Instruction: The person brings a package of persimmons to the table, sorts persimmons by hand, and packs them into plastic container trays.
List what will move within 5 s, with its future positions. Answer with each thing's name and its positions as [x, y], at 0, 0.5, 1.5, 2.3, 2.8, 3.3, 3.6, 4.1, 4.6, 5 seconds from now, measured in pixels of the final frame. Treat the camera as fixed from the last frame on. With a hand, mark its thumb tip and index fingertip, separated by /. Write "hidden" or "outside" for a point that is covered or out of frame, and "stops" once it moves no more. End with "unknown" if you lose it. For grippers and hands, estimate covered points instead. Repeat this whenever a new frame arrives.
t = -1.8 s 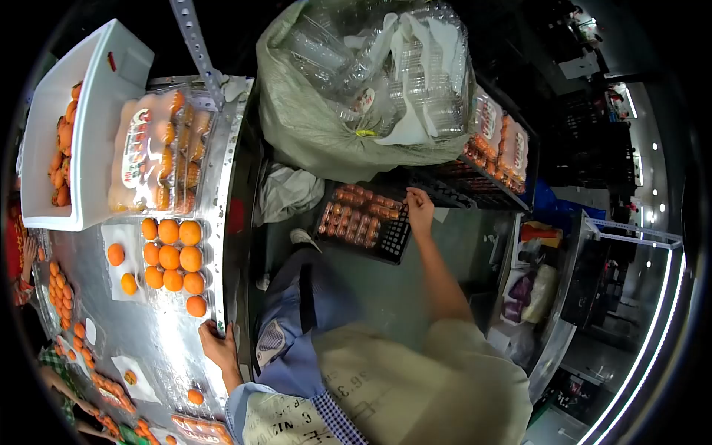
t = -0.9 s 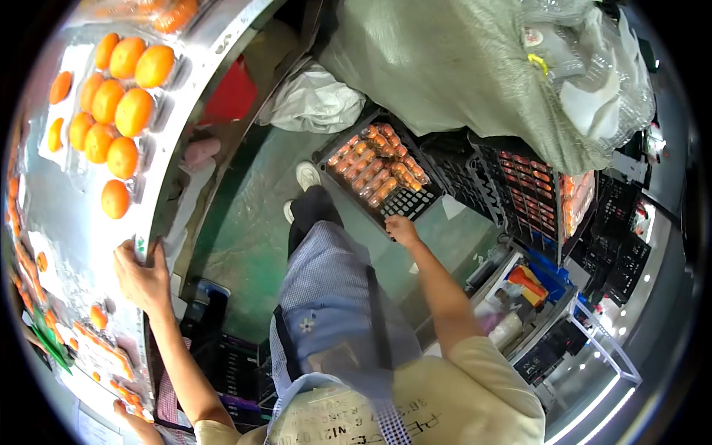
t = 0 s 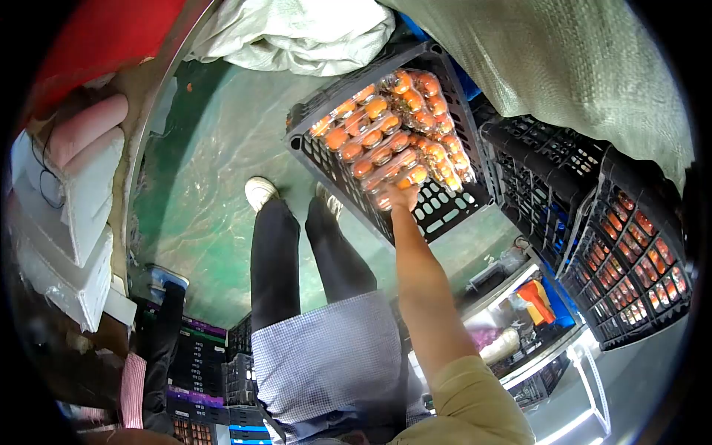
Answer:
clear labelled clamshell pack of persimmons: [397, 181] [457, 302] hidden hidden hidden hidden hidden hidden hidden hidden
right hand: [386, 184]/[407, 188] [476, 337]/[485, 305] unknown

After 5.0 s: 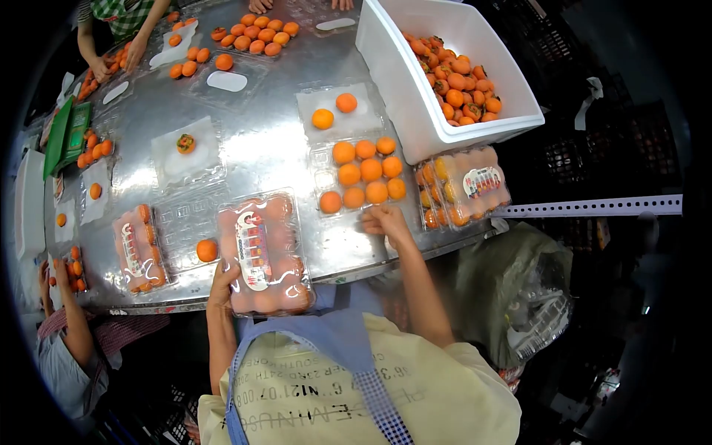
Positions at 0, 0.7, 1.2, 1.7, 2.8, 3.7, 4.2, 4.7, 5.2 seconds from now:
clear labelled clamshell pack of persimmons: [264, 254] [309, 232] [307, 245] [302, 236] [291, 240] [279, 241] [281, 242] [279, 238] [287, 236]
open clear tray of persimmons: [360, 174] [356, 153] stops
orange persimmon: [329, 202] [330, 189] [330, 180] stops
left hand: [238, 268]/[240, 248] [291, 227]/[298, 208] [313, 217]/[298, 208] [255, 251]/[251, 233] [251, 280]/[250, 267] [238, 264]/[237, 255] [243, 265]/[238, 261] [243, 266]/[239, 262] [253, 270]/[248, 266]
right hand: [372, 208]/[366, 215] [369, 220]/[352, 217] [349, 257]/[345, 261] [299, 282]/[281, 257] [257, 278]/[250, 270] [242, 268]/[236, 258] [242, 273]/[236, 267] [240, 280]/[230, 273] [249, 281]/[241, 276]

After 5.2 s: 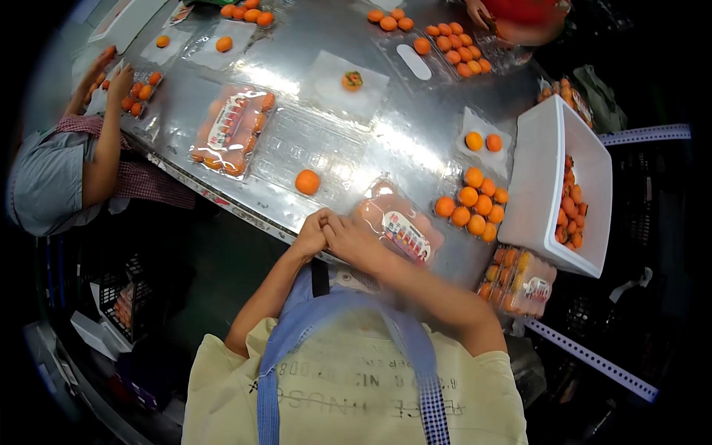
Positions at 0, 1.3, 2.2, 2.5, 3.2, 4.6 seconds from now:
thin white foam sheet: hidden [406, 242] [403, 242] [411, 216] [423, 199] [407, 162]
left hand: [339, 231]/[339, 225] [339, 230]/[332, 218] [380, 156]/[377, 157] [385, 154]/[385, 153] [391, 164]/[387, 175] [385, 148]/[368, 142]
right hand: [335, 238]/[332, 230] [420, 144]/[426, 132] [425, 236]/[431, 227] [441, 211]/[447, 207] [481, 224]/[473, 230] [450, 235]/[440, 243]

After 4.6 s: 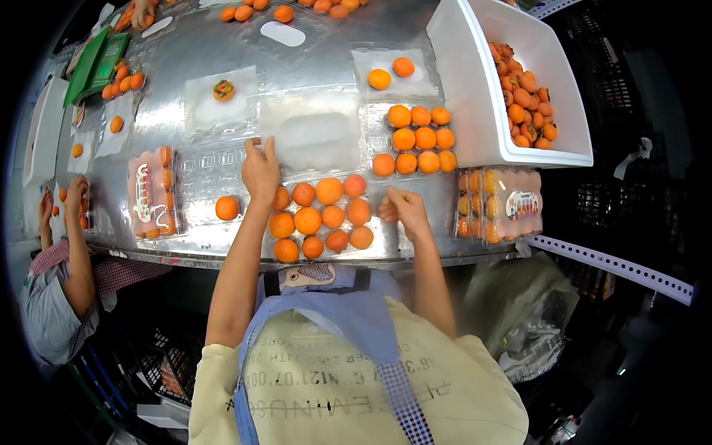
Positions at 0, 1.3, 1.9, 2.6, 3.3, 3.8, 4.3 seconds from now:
orange persimmon: [384, 165] [386, 166] [382, 160] [322, 141] stops
orange persimmon: [358, 211] [358, 211] [358, 211] [358, 211] [358, 211] [358, 211] [337, 228]
left hand: [272, 140]/[258, 142] [285, 157]/[287, 140] [284, 157]/[288, 142] [267, 158]/[270, 144] [255, 218]/[257, 210] [275, 224]/[279, 217] [311, 217]/[334, 209]
right hand: [388, 190]/[383, 203] [381, 176]/[384, 153] [384, 156]/[374, 149] [321, 159]/[328, 127] [363, 206]/[370, 188] [356, 220]/[362, 196] [341, 244]/[339, 210]

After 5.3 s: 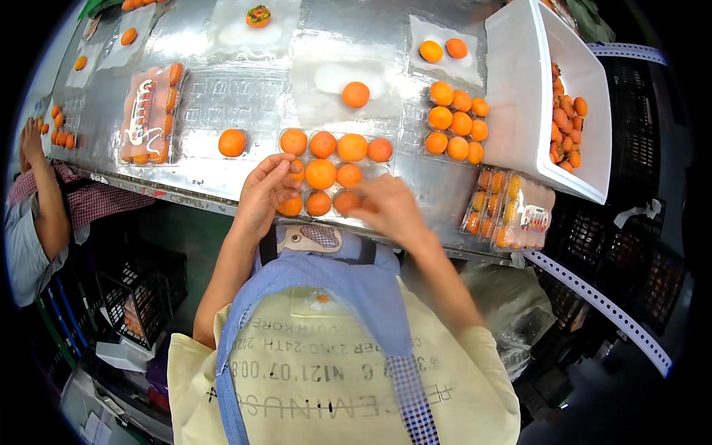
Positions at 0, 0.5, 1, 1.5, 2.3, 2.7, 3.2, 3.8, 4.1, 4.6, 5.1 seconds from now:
reddish persimmon: [347, 202] [365, 202] hidden hidden hidden hidden hidden hidden hidden hidden hidden
reddish persimmon: [323, 145] [323, 145] [323, 145] [323, 145] [323, 145] [323, 145] [323, 145] [323, 146] [326, 146] [394, 114] hidden
left hand: [282, 163]/[292, 158] [278, 164]/[285, 156] [282, 162]/[288, 157] [282, 163]/[288, 157] [265, 159]/[269, 153] [268, 157]/[273, 153] [270, 160]/[275, 155] [272, 163]/[277, 157] [269, 163]/[274, 158] stops
right hand: [355, 216]/[358, 191] [369, 215]/[375, 179] [399, 154]/[410, 132] [380, 168]/[390, 143] [325, 155]/[332, 138] [327, 155]/[331, 126] [318, 159]/[327, 137] [332, 161]/[319, 140] [334, 157]/[320, 133] [388, 130]/[393, 105] [312, 142]/[319, 121]

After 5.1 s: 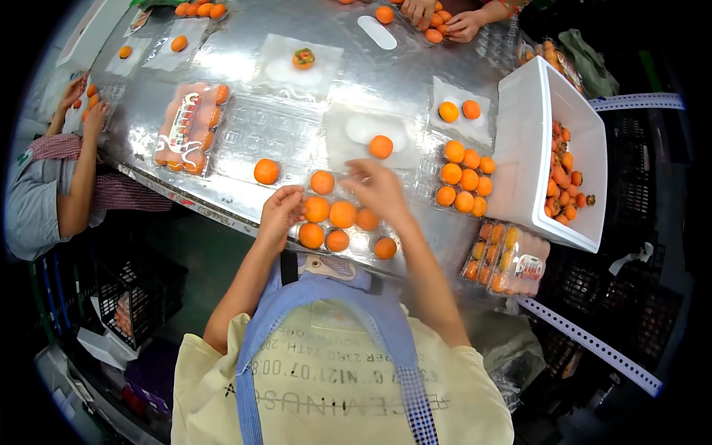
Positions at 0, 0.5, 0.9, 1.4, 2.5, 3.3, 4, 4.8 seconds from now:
large orange persimmon: [373, 193] [373, 193] [367, 189] [360, 185] [372, 193] [372, 193] [372, 193] hidden
orange persimmon: [323, 182] [321, 183] [334, 201] hidden hidden hidden hidden hidden
green persimmon calyx: hidden hidden [318, 180] [318, 180] [580, 193] hidden hidden hidden
large orange persimmon: [343, 215] [343, 215] [343, 215] [343, 215] [343, 215] [343, 215] [341, 214] [361, 209]
left hand: [298, 194]/[302, 189] [290, 197]/[295, 192] [320, 199]/[333, 191] [294, 200]/[299, 195] [309, 222]/[310, 216] [291, 232]/[288, 225] [281, 205]/[281, 199] [356, 240]/[355, 193]
right hand: [343, 183]/[351, 166] [320, 191]/[324, 172] [335, 220]/[342, 180] [341, 185]/[342, 183] [571, 188]/[580, 190] [397, 223]/[402, 206] [346, 228]/[341, 203] [377, 211]/[350, 203]

